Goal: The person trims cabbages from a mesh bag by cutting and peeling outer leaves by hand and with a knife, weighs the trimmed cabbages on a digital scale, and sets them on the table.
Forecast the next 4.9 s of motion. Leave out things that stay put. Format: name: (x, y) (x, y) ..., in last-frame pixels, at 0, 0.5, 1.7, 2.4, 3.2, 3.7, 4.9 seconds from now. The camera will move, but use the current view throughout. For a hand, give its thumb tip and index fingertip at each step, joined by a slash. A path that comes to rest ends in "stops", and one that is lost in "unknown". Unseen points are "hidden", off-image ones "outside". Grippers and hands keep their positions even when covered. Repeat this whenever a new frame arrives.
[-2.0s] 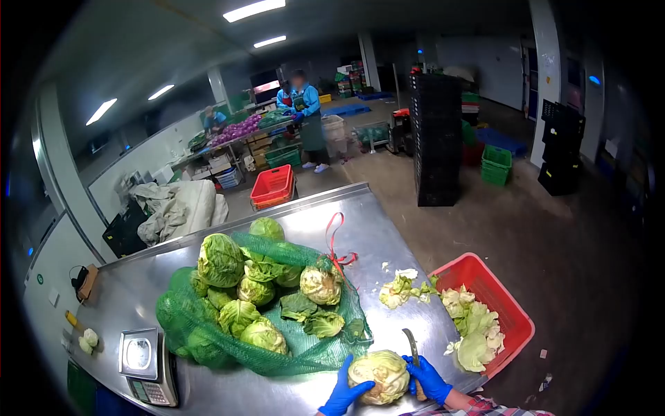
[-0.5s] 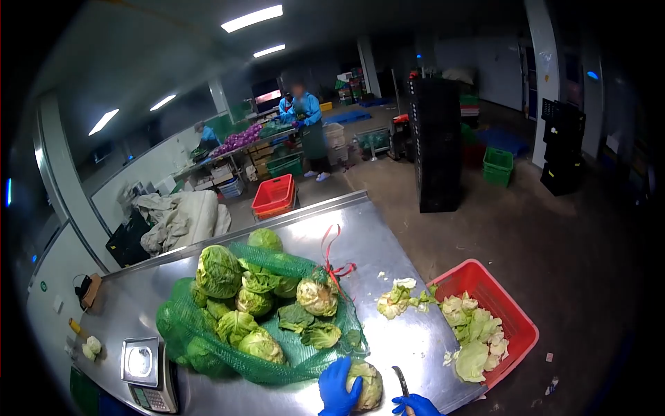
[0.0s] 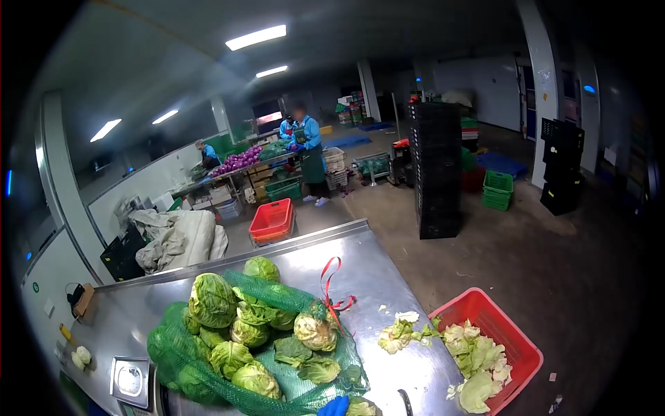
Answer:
pale green cabbage: (360, 414) (359, 404) hidden outside (367, 411) (350, 415) (347, 407)
wooden-handled knife: (403, 411) (400, 397) (403, 407) outside (402, 407) outside (378, 408)

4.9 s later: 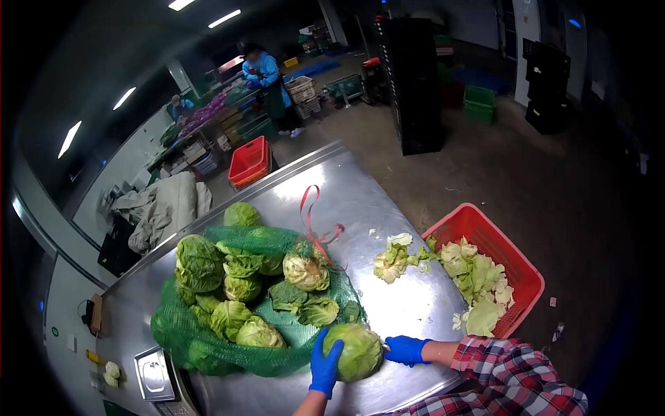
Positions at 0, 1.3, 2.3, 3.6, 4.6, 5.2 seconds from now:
pale green cabbage: (352, 352) (367, 364) (381, 345) (399, 361) (397, 366) (391, 371)
wooden-handled knife: (384, 346) hidden (419, 321) (427, 320) (416, 352) (408, 328)
pile of loose cabbage leaves: hidden hidden hidden (397, 319) (397, 319) (384, 330)
left hand: (340, 342)/(327, 332) (355, 355)/(340, 346) (374, 346)/(348, 328) (401, 366)/(375, 334) (403, 374)/(375, 344) (394, 381)/(365, 353)
right hand: (385, 355)/(387, 352) (393, 361)/(406, 363) (419, 338)/(419, 326) (419, 339)/(422, 325) (419, 361)/(424, 342) (405, 339)/(416, 325)

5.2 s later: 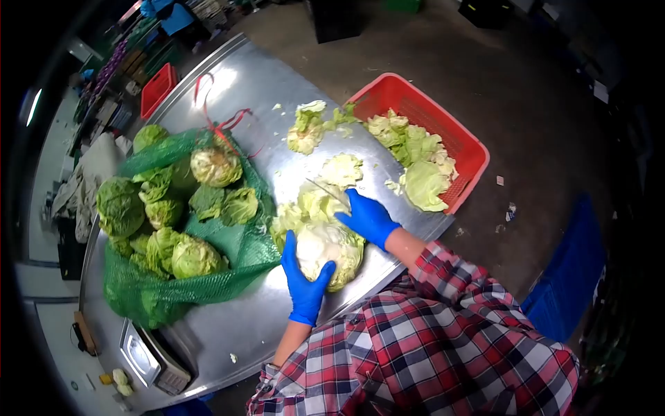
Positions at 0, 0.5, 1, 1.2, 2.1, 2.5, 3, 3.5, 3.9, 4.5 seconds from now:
pale green cabbage: (328, 253) (329, 239) (341, 232) (344, 229) (324, 271) (321, 249) (328, 258) (324, 271) (320, 231) (339, 243)
wooden-handled knife: (338, 200) (356, 198) (350, 216) (353, 205) (323, 192) (333, 224) (339, 208) (332, 186) (345, 210) (364, 192)
pile of loose cabbage leaves: (310, 206) (292, 214) (292, 214) (292, 214) (305, 214) (299, 207) (306, 209) (306, 213) (295, 201) (295, 201)
left hand: (335, 265)/(292, 237) (339, 267)/(294, 230) (360, 253)/(319, 212) (365, 245)/(323, 208) (342, 290)/(293, 252) (339, 257)/(289, 236) (347, 271)/(302, 243) (336, 291)/(309, 243) (340, 251)/(289, 222) (357, 264)/(310, 222)
right hand: (338, 213)/(347, 196) (351, 210)/(344, 205) (360, 224)/(362, 206) (359, 213)/(361, 206) (328, 206)/(333, 190) (344, 236)/(343, 213) (334, 226)/(348, 206) (333, 216)/(333, 201) (349, 224)/(343, 205) (358, 202)/(361, 195)

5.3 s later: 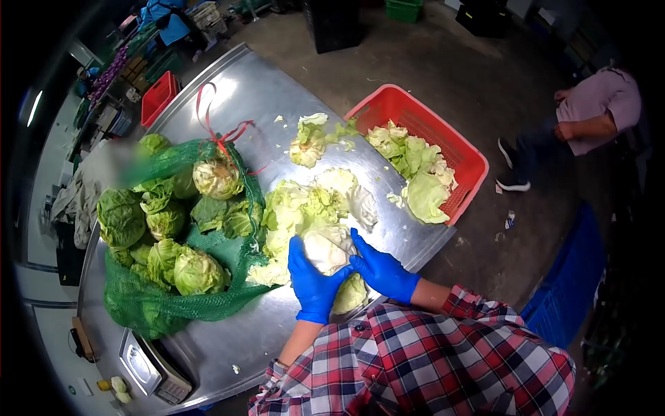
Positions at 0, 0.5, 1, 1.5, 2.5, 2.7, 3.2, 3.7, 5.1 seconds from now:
pale green cabbage: (325, 251) (331, 265) (307, 264) (318, 266) (312, 280) (313, 301) (302, 292) (296, 285) (305, 287)
wooden-handled knife: (345, 251) (354, 222) (331, 207) (336, 218) (316, 241) (327, 227) (355, 190) (380, 156) hidden
pile of loose cabbage leaves: (299, 213) (299, 213) (299, 213) (299, 213) (299, 213) (300, 223) (300, 223) (318, 191) (316, 195)
left hand: (351, 268)/(295, 237) (352, 282)/(300, 247) (330, 281)/(274, 261) (343, 276)/(286, 259) (335, 283)/(290, 261) (336, 311)/(290, 291) (320, 300)/(276, 282) (255, 299)/(280, 271) (330, 298)/(319, 277)
right hand: (351, 260)/(356, 229) (353, 230)/(358, 226) (333, 226)/(338, 205) (336, 242)/(332, 222) (322, 253)/(328, 234) (318, 252)/(326, 228) (318, 269)/(318, 229) (372, 184)/(380, 150) (329, 271)/(325, 257)

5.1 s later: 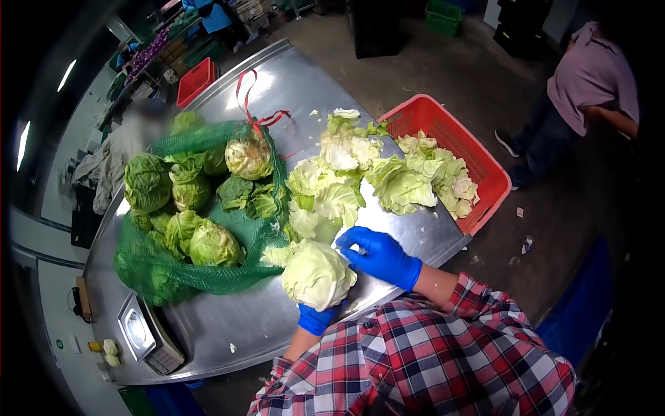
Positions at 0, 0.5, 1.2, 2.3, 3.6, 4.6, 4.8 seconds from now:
pale green cabbage: (317, 275) (306, 293) (307, 291) (205, 328) (150, 316) hidden hidden
wooden-handled knife: hidden (362, 238) (397, 233) (185, 331) (195, 349) (202, 336) (219, 338)
left hand: (340, 289)/(333, 266) (321, 282)/(340, 271) (310, 282)/(321, 264) (169, 367)/(162, 344) (140, 337)/(119, 332) (108, 357)/(104, 351) (91, 315)/(92, 301)
right hand: (344, 255)/(341, 241) (349, 263)/(340, 256) (389, 281)/(378, 262) (180, 340)/(185, 332) (195, 353)/(200, 359) (203, 346)/(206, 348) (224, 349)/(226, 348)

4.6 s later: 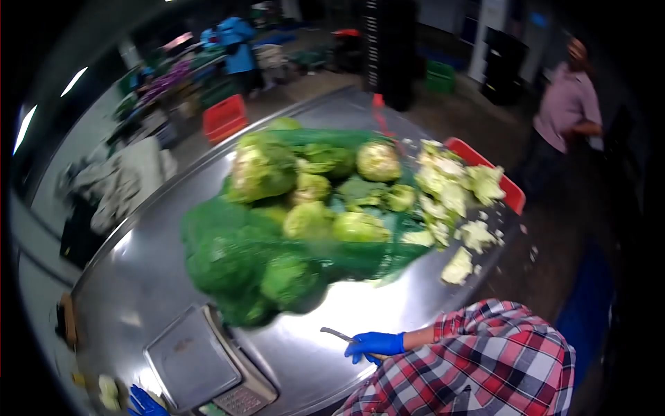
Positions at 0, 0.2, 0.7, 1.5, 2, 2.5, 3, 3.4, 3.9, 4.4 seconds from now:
wooden-handled knife: (346, 338) (380, 328) (435, 199) (441, 165) (460, 198) (470, 218) (465, 227) (460, 222) (453, 223) (469, 190)
cabbage with browned leaves: (378, 162) (378, 162) (378, 162) (388, 177) (475, 225) (468, 222) (466, 212) (460, 211) (457, 211) (465, 204)
pile of loose cabbage leaves: (445, 192) (445, 192) (452, 182) (476, 172) (481, 178) stops
left hand: (131, 402)/(124, 393) (133, 330)/(135, 308) (364, 161)/(351, 162) (365, 159)/(359, 161) (464, 229)/(441, 221) (453, 216)/(436, 212) (465, 217)/(434, 207) (458, 216)/(430, 205) (445, 213)/(424, 209) (466, 214)/(437, 203)
right hand: (352, 350)/(347, 355) (393, 335)/(386, 339) (435, 202)/(433, 207) (443, 164)/(438, 169) (467, 209)/(460, 209) (475, 222)/(469, 216) (476, 233)/(474, 230) (470, 231)/(465, 225) (460, 232)/(463, 236) (478, 200)/(476, 212)

